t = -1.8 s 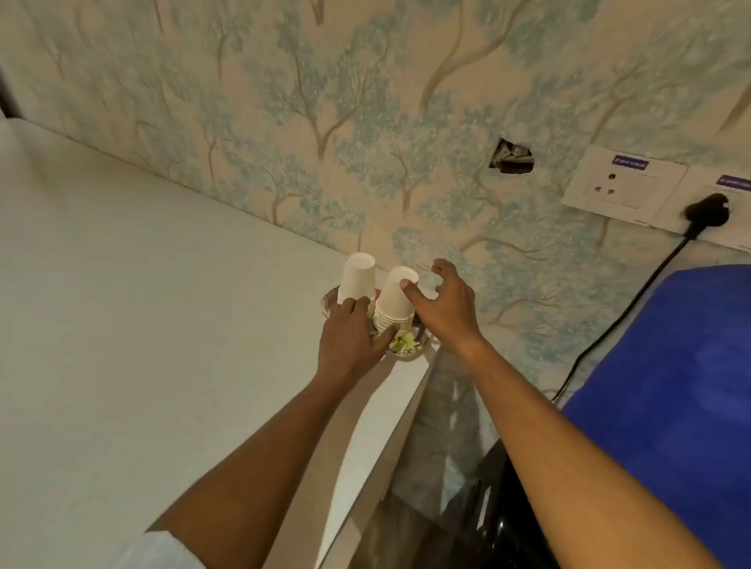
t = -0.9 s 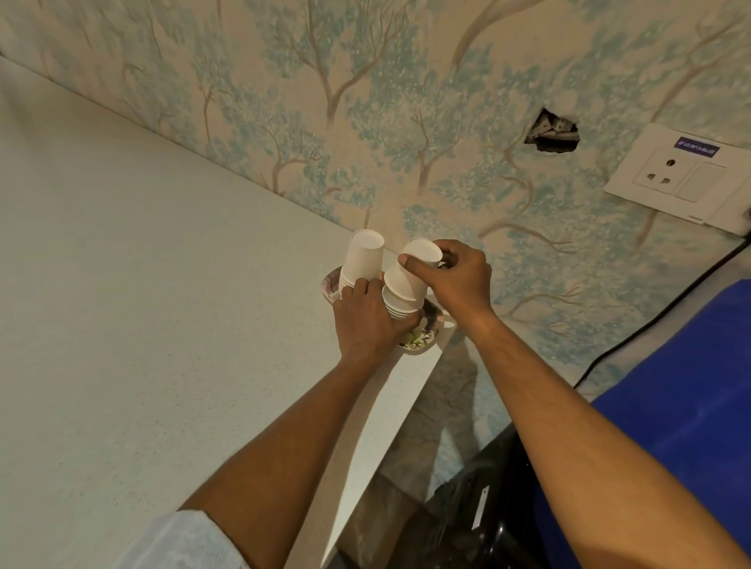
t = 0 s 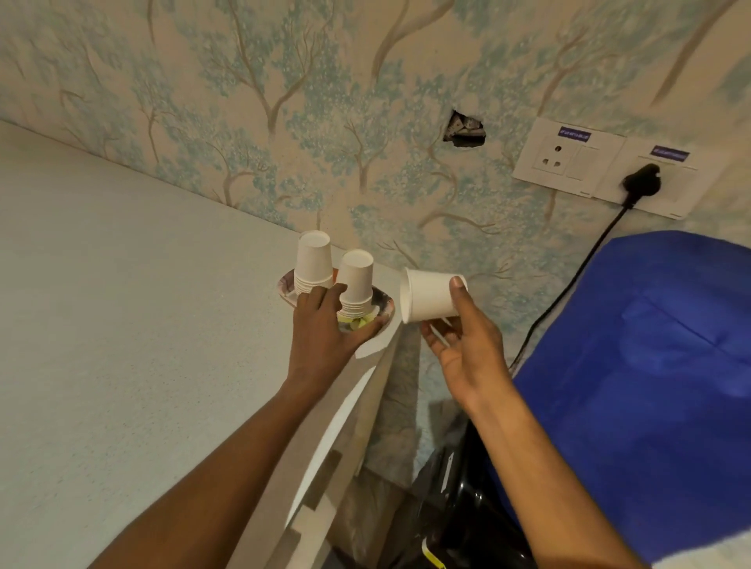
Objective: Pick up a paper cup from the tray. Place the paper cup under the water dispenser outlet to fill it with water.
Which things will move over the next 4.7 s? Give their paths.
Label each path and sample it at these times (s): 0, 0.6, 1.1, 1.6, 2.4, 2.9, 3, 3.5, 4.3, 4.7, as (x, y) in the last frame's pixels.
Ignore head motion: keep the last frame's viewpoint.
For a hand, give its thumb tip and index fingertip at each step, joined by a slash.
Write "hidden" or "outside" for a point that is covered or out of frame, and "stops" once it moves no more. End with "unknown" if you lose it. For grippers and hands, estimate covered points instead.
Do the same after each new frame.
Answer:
white paper cup: (432, 296) (477, 428) (509, 498) outside outside outside outside outside stops
left hand: (383, 318)/(350, 286) (505, 479)/(470, 406) (525, 535)/(490, 459) outside/(499, 552) outside outside outside outside stops
right hand: (452, 286)/(443, 291) (494, 433)/(453, 426) (502, 545)/(530, 466) outside/(530, 546) outside outside outside outside stops

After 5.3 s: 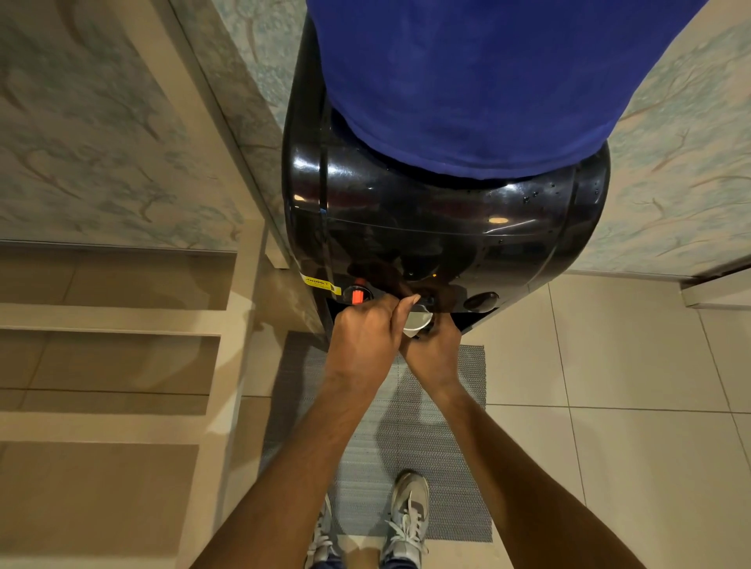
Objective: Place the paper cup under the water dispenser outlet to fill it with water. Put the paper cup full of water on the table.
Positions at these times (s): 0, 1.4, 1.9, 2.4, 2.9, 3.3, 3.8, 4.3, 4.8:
white paper cup: (418, 320) (416, 321) (417, 322) (417, 322) (420, 328) (401, 350) (359, 343) hidden hidden
left hand: (410, 297)/(396, 312) (411, 295)/(394, 309) (411, 296)/(397, 310) (412, 305)/(392, 323) (413, 306)/(392, 325) (358, 315)/(353, 338) (276, 355)/(292, 354) unknown
right hand: (386, 322)/(404, 295) (386, 321)/(411, 296) (386, 322)/(413, 298) (388, 328)/(412, 315) (387, 338)/(418, 319) (375, 368)/(411, 333) (304, 384)/(370, 294) unknown

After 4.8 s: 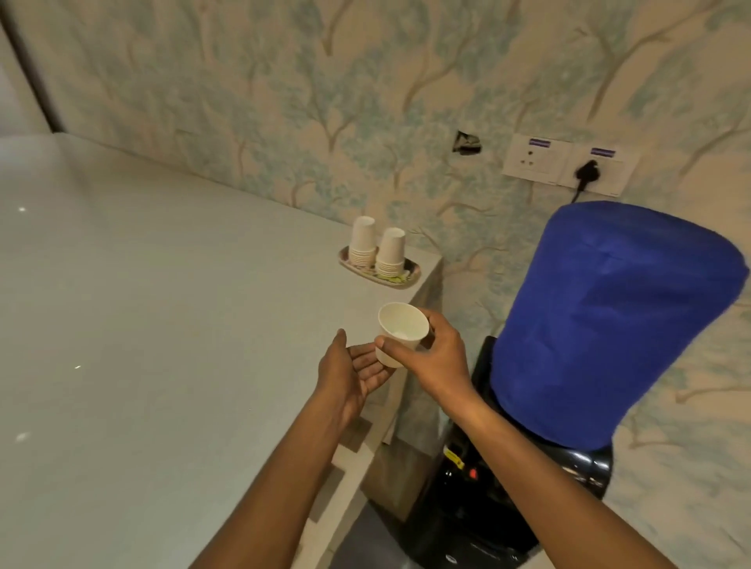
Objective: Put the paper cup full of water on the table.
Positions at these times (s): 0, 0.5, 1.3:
white paper cup: (400, 331) (300, 328) (265, 330)
left hand: (344, 333)/(378, 347) (241, 328)/(270, 338) (221, 331)/(250, 339)
right hand: (377, 341)/(402, 313) (278, 340)/(305, 311) (246, 343)/(272, 315)

